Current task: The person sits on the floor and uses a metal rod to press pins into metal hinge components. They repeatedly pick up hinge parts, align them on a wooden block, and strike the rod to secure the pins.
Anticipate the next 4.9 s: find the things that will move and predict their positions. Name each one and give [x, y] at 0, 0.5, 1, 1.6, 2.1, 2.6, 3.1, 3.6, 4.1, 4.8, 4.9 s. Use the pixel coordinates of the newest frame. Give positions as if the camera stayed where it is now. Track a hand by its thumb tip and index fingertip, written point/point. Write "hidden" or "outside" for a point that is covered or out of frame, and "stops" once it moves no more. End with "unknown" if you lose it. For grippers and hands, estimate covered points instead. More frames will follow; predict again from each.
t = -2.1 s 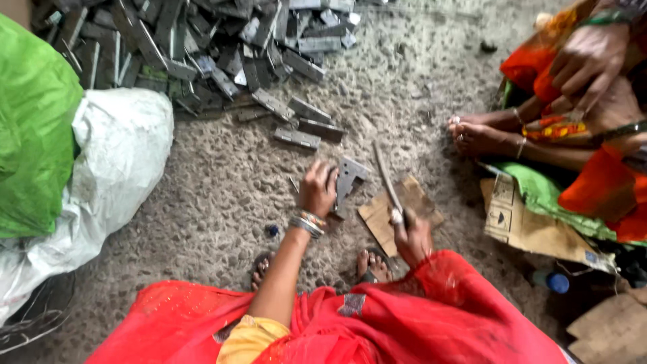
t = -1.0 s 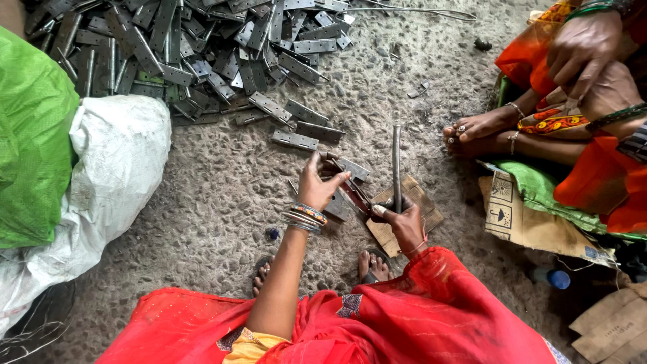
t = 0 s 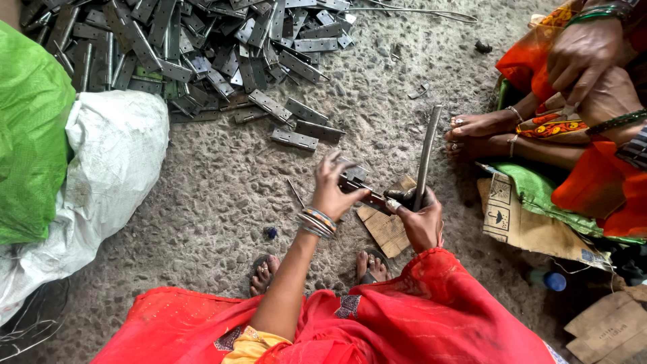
metal rod: [425, 162] [398, 159] [379, 169] [385, 155] [387, 176] [375, 179] [379, 178] [394, 176] [402, 169] [389, 184] [379, 194]
dark metal hinge: [366, 194] [368, 195] [375, 201] [355, 193] [358, 190] [363, 193] [354, 194] [351, 195] [373, 201] [357, 181] [351, 177]
left hand: [367, 193]/[353, 163] [377, 201]/[371, 192] [377, 205]/[382, 196] [358, 193]/[360, 185] [352, 182]/[346, 166] [348, 181]/[349, 170] [342, 175]/[342, 174] [350, 184]/[321, 159] [377, 210]/[376, 204] [366, 182]/[367, 180] [358, 176]/[360, 174]
right hand: [396, 205]/[407, 197] [391, 204]/[398, 198] [389, 210]/[396, 207] [396, 202]/[395, 194] [368, 216]/[378, 202] [374, 222]/[376, 208] [375, 224]/[380, 207] [380, 220]/[386, 211] [384, 207]/[390, 202] [389, 212]/[389, 218] [382, 219]/[384, 224]

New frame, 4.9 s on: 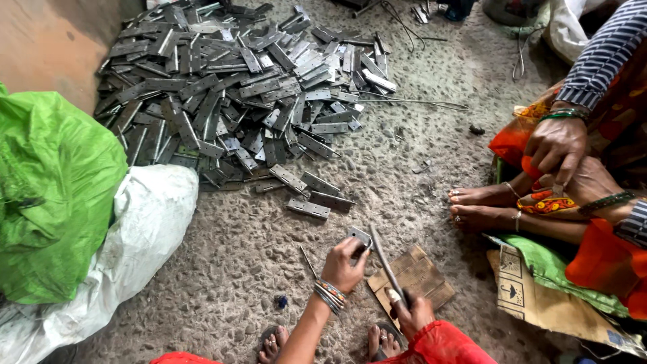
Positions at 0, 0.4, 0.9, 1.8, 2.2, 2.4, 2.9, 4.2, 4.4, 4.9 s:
metal rod: [386, 267] [381, 269] [384, 263] [381, 269] [383, 270] [390, 257] [382, 272] [392, 263] [426, 243] [393, 255]
dark metal hinge: [358, 252] [350, 255] [355, 252] [353, 260] [355, 262] [354, 260] [357, 266] [350, 260] stops
right hand: [391, 294]/[393, 299] [392, 298]/[396, 300] [398, 299]/[396, 296] [394, 294]/[402, 294] [394, 300]/[400, 296] [400, 301]/[405, 294] [391, 297]/[400, 299] [404, 292]/[402, 290] [424, 267]/[413, 280] [403, 288]/[406, 292]

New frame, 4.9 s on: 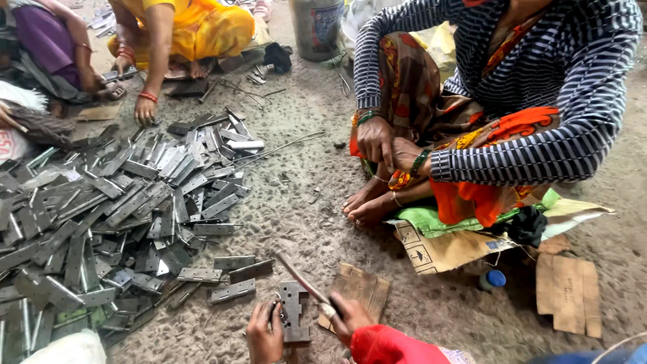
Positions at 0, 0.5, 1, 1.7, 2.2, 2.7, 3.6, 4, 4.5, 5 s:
metal rod: [306, 285] [298, 298] [306, 315] [335, 257] [307, 273] [344, 262] [306, 298] [303, 294] [370, 265] [291, 248]
right hand: [327, 310]/[333, 311] [330, 322]/[332, 317] [330, 329]/[330, 328] [350, 275]/[342, 286] [323, 296]/[325, 304] [349, 279]/[346, 292] [321, 315]/[324, 312] [320, 316]/[326, 317] [368, 276]/[360, 283] [301, 260]/[293, 272]

